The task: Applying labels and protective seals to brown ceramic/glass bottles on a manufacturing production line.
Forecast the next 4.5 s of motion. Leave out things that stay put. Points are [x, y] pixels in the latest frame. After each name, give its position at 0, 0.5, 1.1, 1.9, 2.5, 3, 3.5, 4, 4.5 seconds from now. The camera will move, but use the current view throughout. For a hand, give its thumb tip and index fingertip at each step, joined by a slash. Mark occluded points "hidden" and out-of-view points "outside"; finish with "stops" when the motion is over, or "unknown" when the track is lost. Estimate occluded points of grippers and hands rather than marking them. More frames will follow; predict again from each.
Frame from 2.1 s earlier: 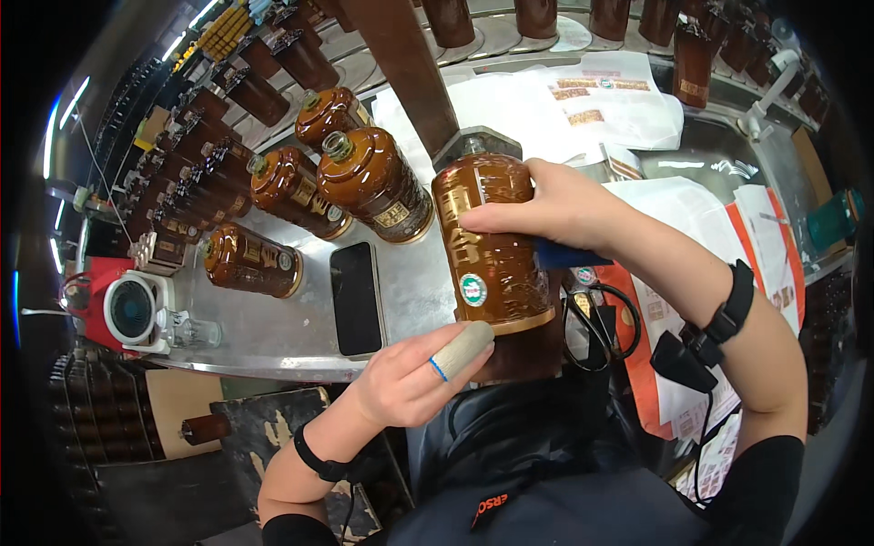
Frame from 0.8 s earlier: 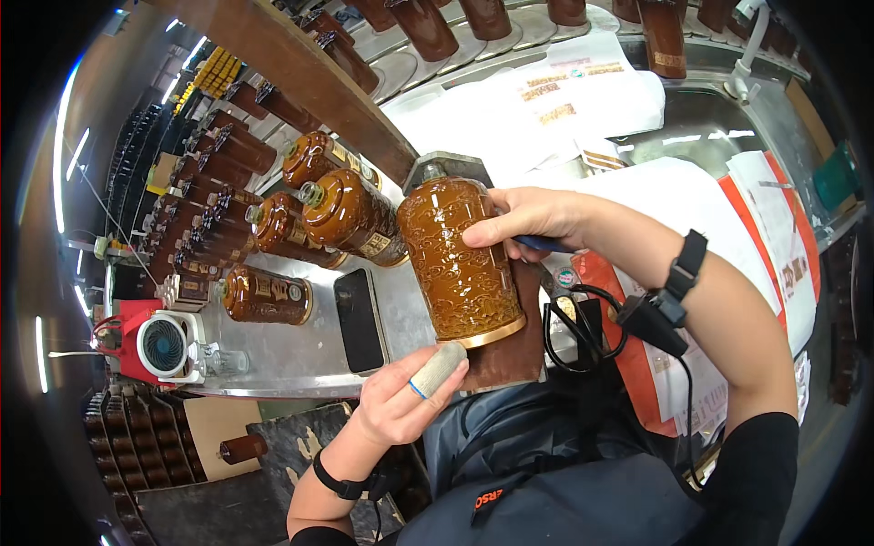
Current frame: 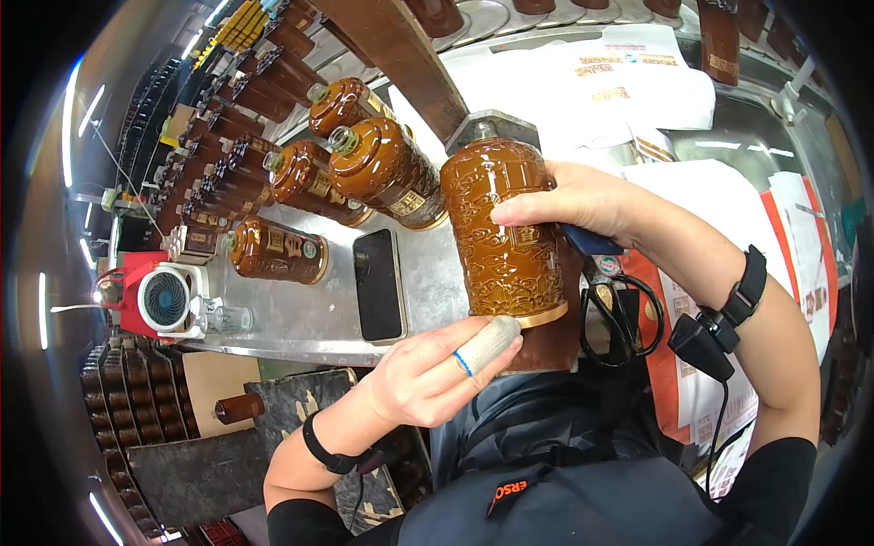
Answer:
brown embossed bottle with gold lettering: [504, 232] [502, 232] [500, 232] [507, 229] [468, 289] [269, 337] [271, 302] [264, 299] [253, 300]
blue squeegee card: [593, 242] [599, 237] [581, 225] [606, 228] [548, 340] [740, 159] [696, 160] [710, 155] hidden
left hand: [478, 355]/[503, 340] [476, 359]/[500, 345] [466, 359]/[491, 345] [472, 354]/[493, 343] [488, 346]/[395, 229] [285, 341]/[246, 339] [281, 305]/[246, 307] [281, 300]/[239, 301] [329, 219]/[263, 217]
right hand: [497, 218]/[486, 202] [511, 213]/[502, 204] [509, 211]/[508, 211] [493, 212]/[505, 181] [455, 310]/[487, 204] [692, 116]/[691, 122] [662, 152]/[646, 137] [677, 132]/[673, 130] [682, 117]/[678, 110]

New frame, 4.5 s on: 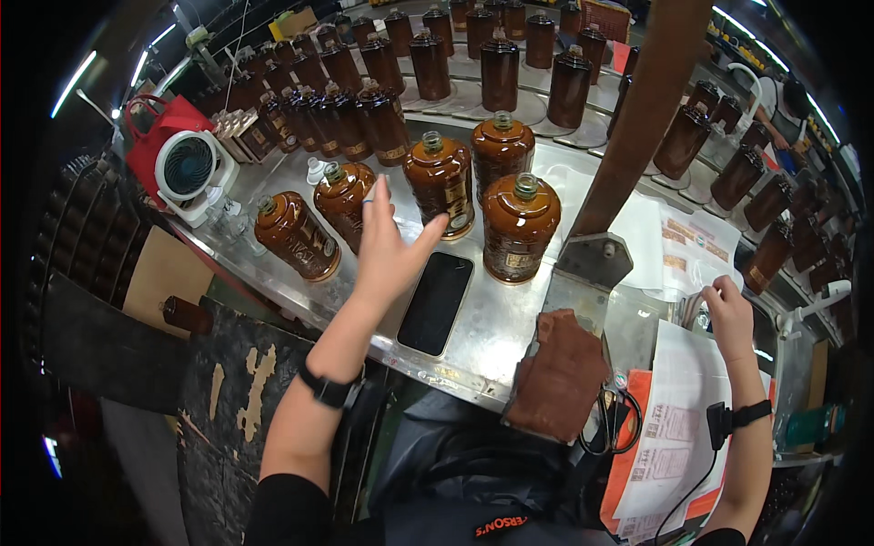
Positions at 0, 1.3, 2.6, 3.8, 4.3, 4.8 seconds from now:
brown embossed bottle with gold lettering: [440, 186] [568, 370] [589, 324] stops
thin gold label strip: hidden [724, 326] [645, 468] [584, 411] [578, 398] [577, 398]
blue squeegee card: hidden [750, 371] [699, 487] [628, 460] [622, 453] [618, 451]
left hand: [431, 221]/[371, 175] [596, 368]/[583, 336] [563, 522]/[617, 483] [562, 415]/[561, 407] [552, 396]/[538, 392] [555, 398]/[538, 391]
right hand: [711, 301]/[712, 295] [761, 321]/[759, 309] [716, 445]/[725, 432] [597, 423]/[599, 420] [595, 408]/[608, 413] [592, 404]/[607, 410]

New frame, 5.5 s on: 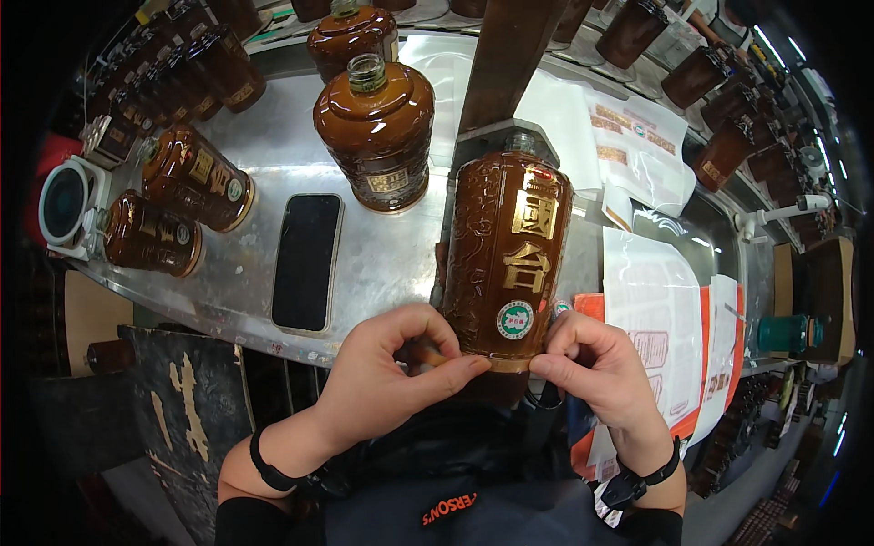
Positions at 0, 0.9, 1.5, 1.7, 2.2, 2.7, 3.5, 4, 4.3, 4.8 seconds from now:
thin gold label strip: [509, 364] [511, 365] [511, 364] [512, 364] [513, 362] [514, 363] [504, 358] [508, 348] [509, 337] [519, 343]
blue squeegee card: [580, 418] [579, 417] [579, 415] [579, 414] [580, 413] [579, 414] [580, 411] [591, 407] [600, 402] [605, 405]
left hand: [477, 368]/[450, 367] [479, 370]/[452, 369] [478, 368]/[451, 367] [477, 368]/[450, 367] [482, 366]/[453, 368] [482, 366]/[453, 367] [455, 351]/[433, 341] [487, 446]/[518, 409] [493, 437]/[514, 395] [484, 433]/[498, 384]
right hand: [533, 364]/[555, 369] [535, 365]/[555, 369] [537, 364]/[555, 368] [538, 363]/[556, 367] [538, 362]/[556, 368] [539, 362]/[556, 369] [545, 360]/[562, 364] [561, 352]/[573, 352] [574, 352]/[584, 353] [579, 355]/[593, 350]

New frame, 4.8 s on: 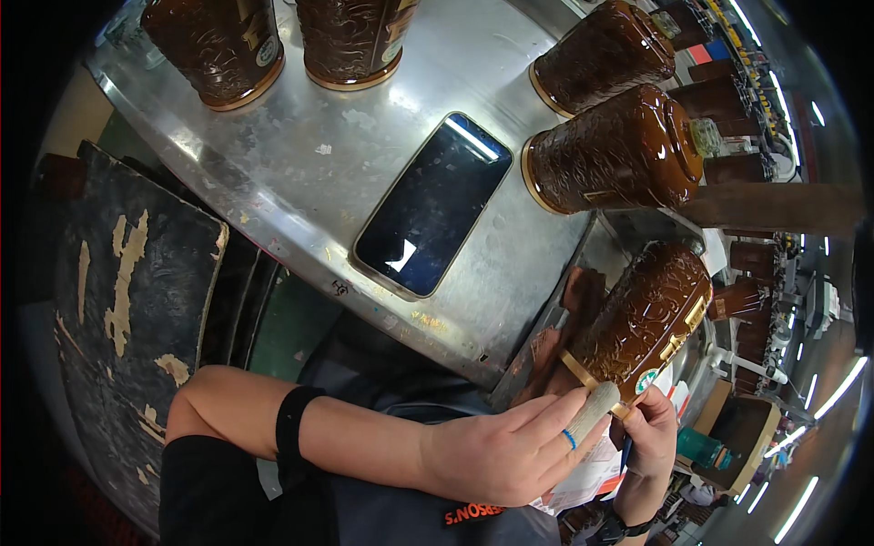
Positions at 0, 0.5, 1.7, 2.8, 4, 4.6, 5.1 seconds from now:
thin gold label strip: [593, 385] [601, 393] [603, 393] [582, 390] [561, 384] [564, 388] [571, 388]
blue squeegee card: [625, 453] [627, 455] [624, 454] [605, 445] [599, 450] stops
left hand: [553, 457]/[589, 420] [534, 444]/[584, 406] [543, 438]/[583, 412] [528, 415]/[570, 392] [546, 353]/[591, 283] [521, 417]/[555, 394] [531, 422]/[562, 404]
right hand: [624, 410]/[627, 408] [628, 413]/[625, 406] [621, 410]/[618, 406] [592, 397]/[595, 407] [591, 399]/[588, 404] stops

